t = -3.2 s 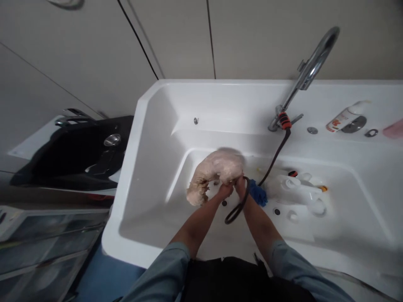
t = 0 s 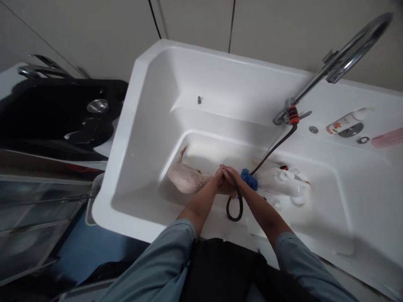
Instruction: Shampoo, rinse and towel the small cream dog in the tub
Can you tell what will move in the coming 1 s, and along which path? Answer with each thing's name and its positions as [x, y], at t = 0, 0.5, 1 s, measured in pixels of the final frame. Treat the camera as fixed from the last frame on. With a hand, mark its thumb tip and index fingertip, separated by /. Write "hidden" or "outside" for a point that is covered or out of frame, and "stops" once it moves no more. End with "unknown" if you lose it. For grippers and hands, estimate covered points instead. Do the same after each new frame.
dark rinse hose with orange connector: [240, 206] [248, 216] [243, 217]
right hand: [219, 169]/[221, 173] [225, 176]/[227, 181] [226, 173]/[228, 181]

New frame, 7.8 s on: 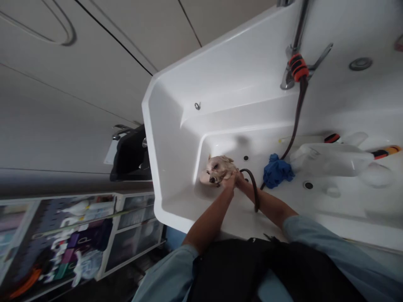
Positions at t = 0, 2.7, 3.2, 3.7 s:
small wet cream dog: [217, 171] hidden [221, 167] [221, 163]

